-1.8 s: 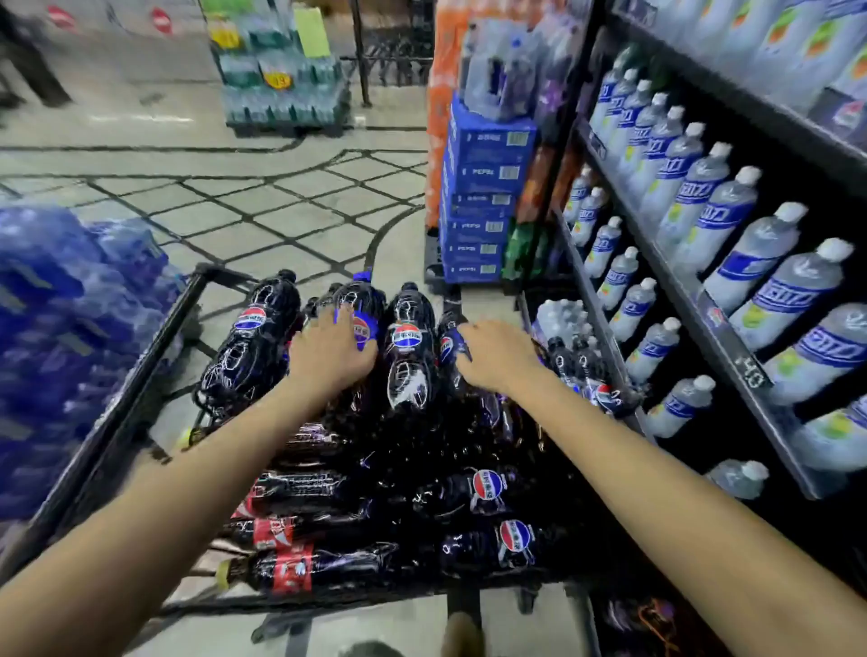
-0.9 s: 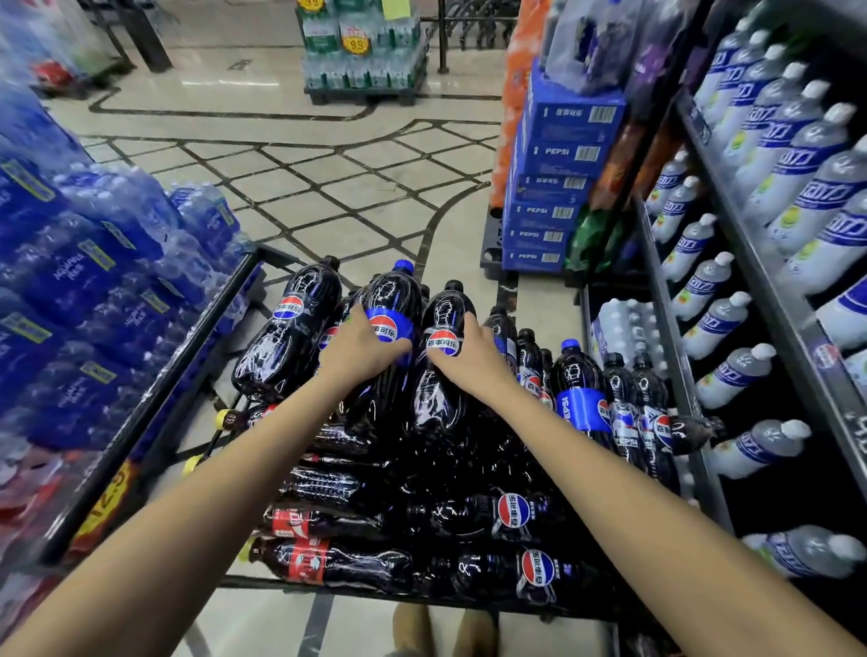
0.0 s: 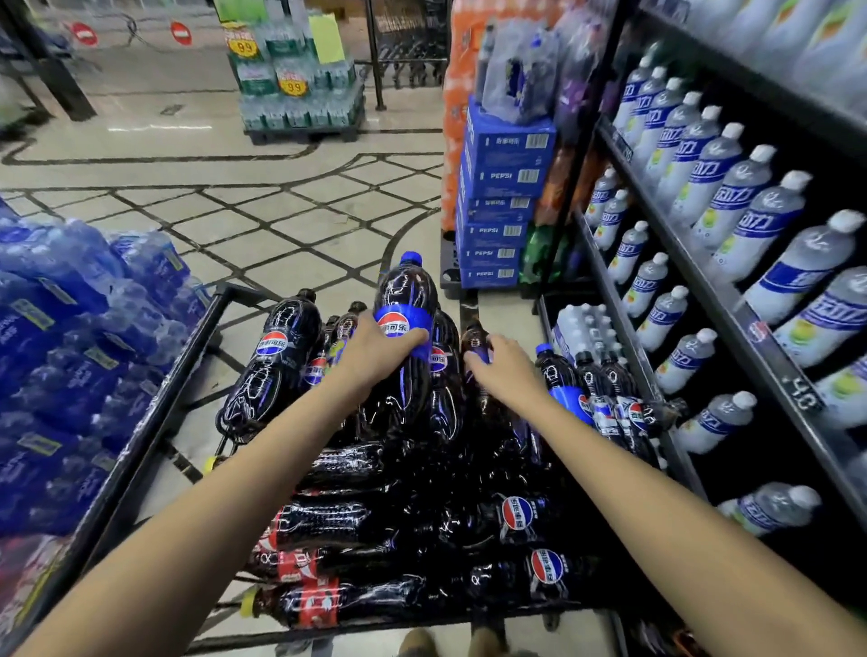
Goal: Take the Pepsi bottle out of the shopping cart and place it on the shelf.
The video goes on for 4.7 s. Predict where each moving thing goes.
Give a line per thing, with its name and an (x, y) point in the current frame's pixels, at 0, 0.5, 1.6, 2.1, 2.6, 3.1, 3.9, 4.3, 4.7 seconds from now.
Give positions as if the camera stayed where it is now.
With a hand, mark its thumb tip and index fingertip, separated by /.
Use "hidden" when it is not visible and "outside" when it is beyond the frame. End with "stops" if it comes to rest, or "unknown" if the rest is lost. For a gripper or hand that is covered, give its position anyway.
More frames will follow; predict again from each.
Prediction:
large Pepsi bottle with blue label: (401, 341) (508, 359) (512, 386) (511, 383) (547, 370) (749, 621) hidden hidden hidden
large Pepsi bottle with blue label: (566, 397) (569, 409) (566, 406) (582, 374) (640, 394) outside hidden hidden hidden
left hand: (426, 332)/(388, 322) (535, 351)/(486, 338) (537, 379)/(482, 361) (535, 373)/(490, 361) (570, 363)/(552, 354) (763, 616)/(771, 647) unknown
right hand: (466, 350)/(481, 351) (561, 393)/(580, 384) (543, 413)/(579, 397) (564, 378)/(581, 366) (635, 377)/(630, 379) outside unknown

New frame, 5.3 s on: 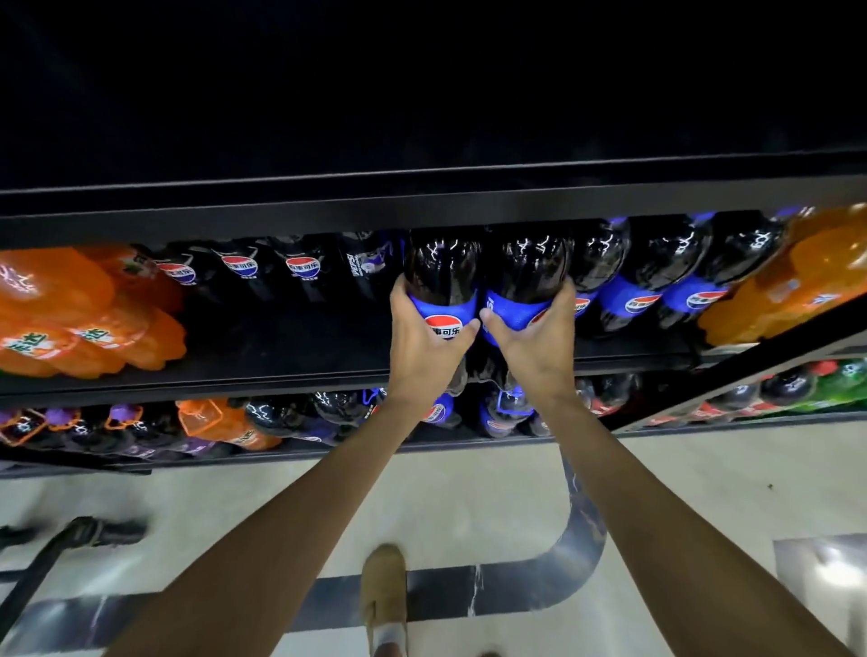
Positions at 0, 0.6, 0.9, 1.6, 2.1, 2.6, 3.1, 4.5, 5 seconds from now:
large Pepsi bottle with blue label: (443, 309) (424, 292) (430, 284) (435, 286) (445, 287) (449, 286) (450, 286) (436, 298) (436, 298)
large Pepsi bottle with blue label: (522, 301) (499, 292) (502, 284) (505, 283) (515, 286) (519, 282) (518, 284) (506, 294) (506, 294)
left hand: (477, 322)/(411, 272) (460, 308)/(395, 261) (460, 311)/(401, 265) (446, 335)/(411, 293) (456, 334)/(421, 294) (458, 333)/(424, 291) (455, 330)/(419, 293) outside unknown
right hand: (481, 310)/(542, 270) (461, 306)/(522, 266) (464, 302)/(529, 269) (476, 327)/(520, 303) (486, 330)/(529, 314) (490, 327)/(531, 308) (487, 328)/(534, 310) outside unknown

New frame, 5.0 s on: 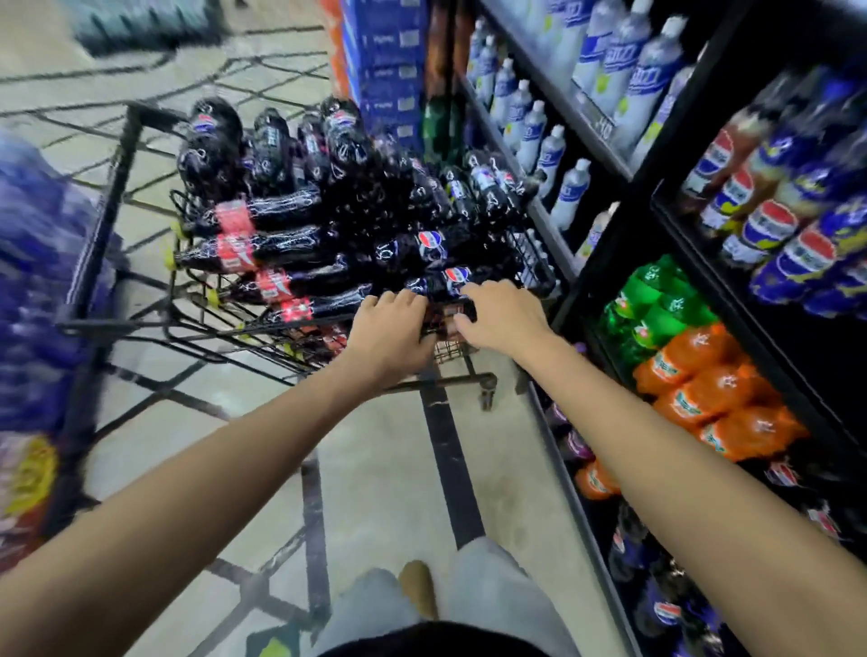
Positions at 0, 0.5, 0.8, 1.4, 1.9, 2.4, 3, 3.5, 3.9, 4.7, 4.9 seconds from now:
large Pepsi bottle with black label: (207, 142) (207, 142) (207, 142) (212, 143) (204, 144) (264, 79) (519, 260) (732, 607) (798, 650) (851, 614) (849, 607)
large Pepsi bottle with black label: (345, 135) (345, 135) (345, 135) (350, 141) (353, 138) (359, 93) (589, 303) outside outside outside outside
left hand: (434, 331)/(420, 304) (344, 189)/(317, 169) (290, 142)/(260, 127) (231, 133)/(205, 146) (228, 130)/(207, 151) (287, 68)/(263, 77) (550, 257)/(519, 241) (771, 632)/(726, 558) outside/(788, 615) (842, 642)/(852, 574) (832, 630)/(851, 570)
right hand: (454, 309)/(461, 288) (375, 170)/(373, 153) (337, 119)/(345, 114) (321, 132)/(370, 125) (326, 126)/(364, 130) (340, 82)/(366, 88) (572, 276)/(602, 288) outside outside (843, 656)/outside (833, 649)/outside

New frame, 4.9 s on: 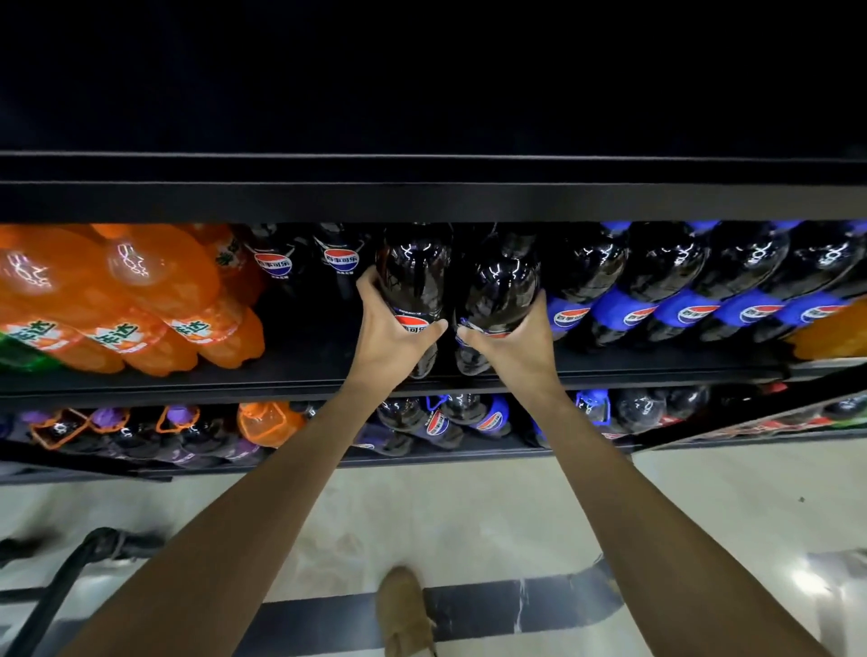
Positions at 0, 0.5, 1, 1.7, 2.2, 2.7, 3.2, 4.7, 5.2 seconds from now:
large Pepsi bottle with black label: (413, 298) (409, 292) (413, 291) (430, 289) stops
left hand: (441, 323)/(385, 265) (437, 319)/(378, 267) (422, 339)/(386, 303) (438, 336)/(403, 299) (430, 355)/(390, 332) (340, 490)/(305, 458) outside unknown
right hand: (458, 333)/(507, 284) (452, 315)/(505, 269) (459, 331)/(504, 307) (475, 326)/(518, 319) (475, 353)/(503, 350) (407, 482)/(423, 452) outside unknown

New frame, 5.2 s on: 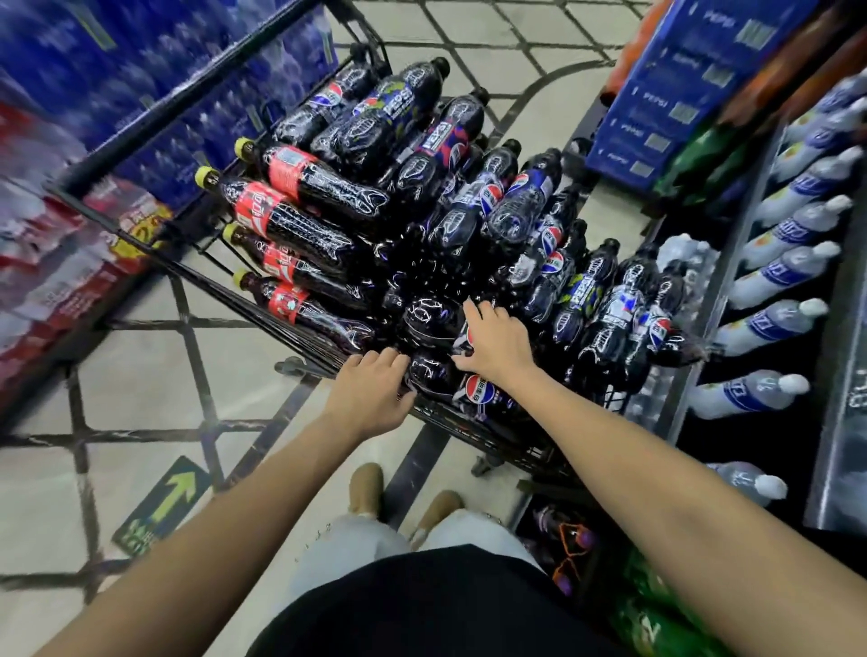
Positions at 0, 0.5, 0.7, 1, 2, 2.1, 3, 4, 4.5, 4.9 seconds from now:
large Pepsi bottle with black label: (458, 329) (480, 335) (491, 344) (527, 376) (563, 436) (569, 437) outside outside outside outside
large Pepsi bottle with black label: (461, 386) (461, 386) (459, 387) (466, 387) (473, 385) (475, 383) (406, 550) outside outside outside
left hand: (416, 388)/(406, 355) (419, 381)/(412, 351) (439, 384)/(439, 345) (455, 396)/(466, 347) (461, 408)/(480, 360) (463, 410)/(483, 356) (365, 564)/(426, 526) outside outside outside
right hand: (451, 357)/(470, 298) (467, 365)/(501, 308) (477, 372)/(518, 319) (503, 398)/(557, 352) (529, 441)/(590, 425) (533, 444)/(595, 428) outside outside outside outside

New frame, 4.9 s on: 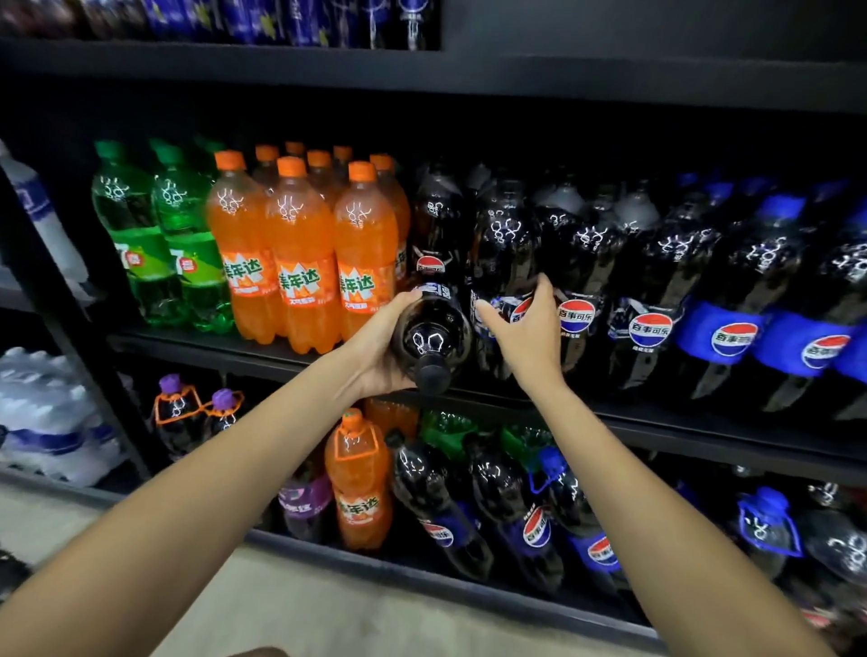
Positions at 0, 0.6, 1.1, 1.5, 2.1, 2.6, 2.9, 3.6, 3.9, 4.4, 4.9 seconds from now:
large Pepsi bottle with black label: (432, 332) (412, 343) (422, 296) (421, 279) (426, 277) (436, 279) (440, 274) stops
left hand: (427, 294)/(449, 327) (408, 314)/(424, 330) (383, 283)/(428, 325) (427, 314)/(412, 262) (445, 285)/(391, 260) (444, 338)/(404, 286) (455, 329)/(404, 292) (443, 330)/(402, 284) stops
right hand: (478, 299)/(541, 272) (477, 317)/(540, 277) (403, 339)/(422, 262) (408, 287)/(434, 250) (490, 315)/(537, 284) (488, 329)/(544, 290) (488, 330)/(542, 291) (480, 332)/(530, 302) (477, 334)/(527, 308) (480, 331)/(528, 306) (474, 326)/(531, 307)

